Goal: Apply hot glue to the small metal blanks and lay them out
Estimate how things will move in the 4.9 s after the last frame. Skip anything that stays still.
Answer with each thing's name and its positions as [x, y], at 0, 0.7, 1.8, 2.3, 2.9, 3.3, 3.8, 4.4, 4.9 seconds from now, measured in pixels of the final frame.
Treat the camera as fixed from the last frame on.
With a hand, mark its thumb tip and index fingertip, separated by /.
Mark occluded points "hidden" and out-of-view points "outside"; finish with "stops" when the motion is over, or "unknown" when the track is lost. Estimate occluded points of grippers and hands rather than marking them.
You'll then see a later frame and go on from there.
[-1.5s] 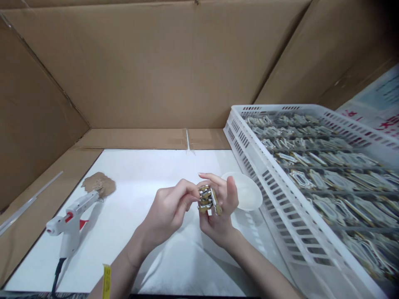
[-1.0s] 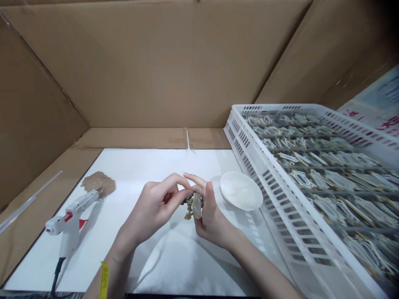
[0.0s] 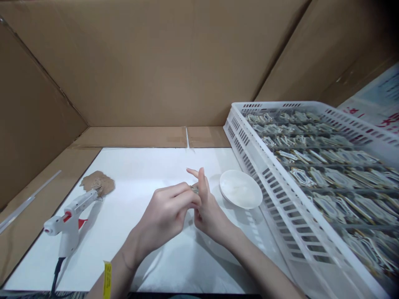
bunch of ornate gold and white metal blanks: [195, 191] [189, 211] [188, 206] [195, 208] [197, 203] [198, 198] [200, 198] [199, 200] [202, 194]
left hand: [187, 201]/[201, 213] [181, 191]/[180, 199] [177, 195]/[181, 202] [182, 192]/[181, 200] [183, 189]/[187, 191] [182, 189]/[186, 194] [178, 186]/[180, 193] [181, 194]/[188, 201] [184, 190]/[188, 198]
right hand: [197, 205]/[202, 172] [189, 213]/[214, 182] [184, 212]/[205, 163] [189, 220]/[204, 159] [192, 209]/[197, 162] [189, 202]/[185, 170] [196, 195]/[186, 171] [191, 199]/[185, 172] [199, 189]/[193, 168]

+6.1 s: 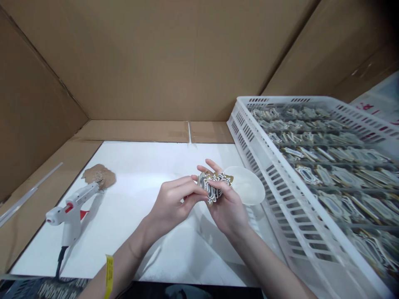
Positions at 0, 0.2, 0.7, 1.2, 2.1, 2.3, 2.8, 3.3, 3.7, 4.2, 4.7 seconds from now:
left hand: [206, 194]/[207, 200] [208, 195]/[208, 200] [199, 190]/[203, 198] [206, 192]/[206, 196] [200, 191]/[200, 197] [200, 187]/[196, 193] [198, 184]/[192, 191] [186, 182]/[187, 186] [191, 180]/[192, 182] [203, 194]/[205, 198] [181, 176]/[179, 184]
right hand: [209, 179]/[209, 162] [206, 181]/[208, 163] [208, 179]/[213, 163] [209, 179]/[216, 162] [211, 180]/[222, 163] [211, 179]/[220, 162] [211, 178]/[216, 161] [217, 174]/[218, 158] stops

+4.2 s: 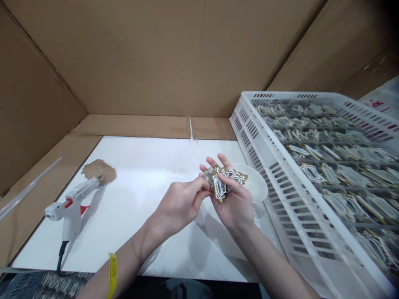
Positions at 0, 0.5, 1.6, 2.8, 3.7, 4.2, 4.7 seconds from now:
left hand: [207, 192]/[209, 195] [185, 173]/[183, 181] [177, 166]/[174, 168] [199, 190]/[197, 194] [200, 184]/[202, 187] [203, 191]/[208, 190] [200, 181]/[198, 186]
right hand: [218, 172]/[221, 156] [220, 170]/[221, 157] [223, 165]/[219, 158] [227, 165]/[221, 157] [224, 166]/[219, 157] [225, 167]/[220, 159] [222, 166]/[218, 159]

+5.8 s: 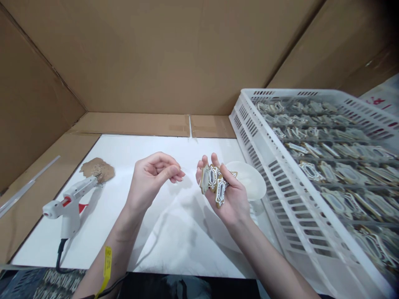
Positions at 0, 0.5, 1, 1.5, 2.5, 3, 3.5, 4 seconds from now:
left hand: [182, 165]/[177, 169] [180, 165]/[174, 155] [182, 170]/[172, 161] [171, 157]/[163, 152] [168, 156]/[158, 154] [169, 159]/[155, 151] [169, 158]/[157, 149] [164, 154]/[152, 147]

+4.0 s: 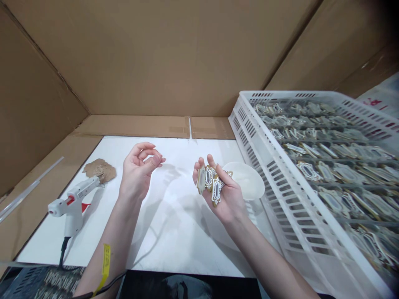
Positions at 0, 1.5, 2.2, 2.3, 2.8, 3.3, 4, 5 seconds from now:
left hand: [164, 154]/[152, 148] [165, 157]/[150, 145] [162, 154]/[150, 145] [162, 155]/[150, 145] [163, 157]/[151, 144] [165, 160]/[150, 143] [164, 158]/[151, 144] [165, 158]/[161, 142]

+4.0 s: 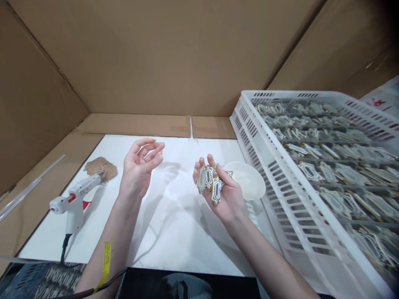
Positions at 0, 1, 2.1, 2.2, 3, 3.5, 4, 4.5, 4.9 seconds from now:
bunch of ornate gold and white metal blanks: [211, 181] [212, 181] [212, 182] [212, 182] [210, 183] [209, 187] [207, 182] [181, 189] [126, 197]
left hand: [165, 156]/[152, 142] [167, 157]/[163, 140] [164, 153]/[161, 142] [165, 152]/[160, 142] [157, 156]/[154, 150] [71, 159]/[76, 148] [90, 144]/[87, 136] [118, 126]/[121, 109] [131, 120]/[136, 104]
right hand: [213, 164]/[211, 156] [213, 164]/[210, 156] [213, 164]/[211, 157] [212, 164]/[211, 157] [211, 166]/[210, 157] [210, 171]/[210, 163] [208, 168]/[207, 158] [167, 171]/[167, 169] [95, 182]/[89, 180]

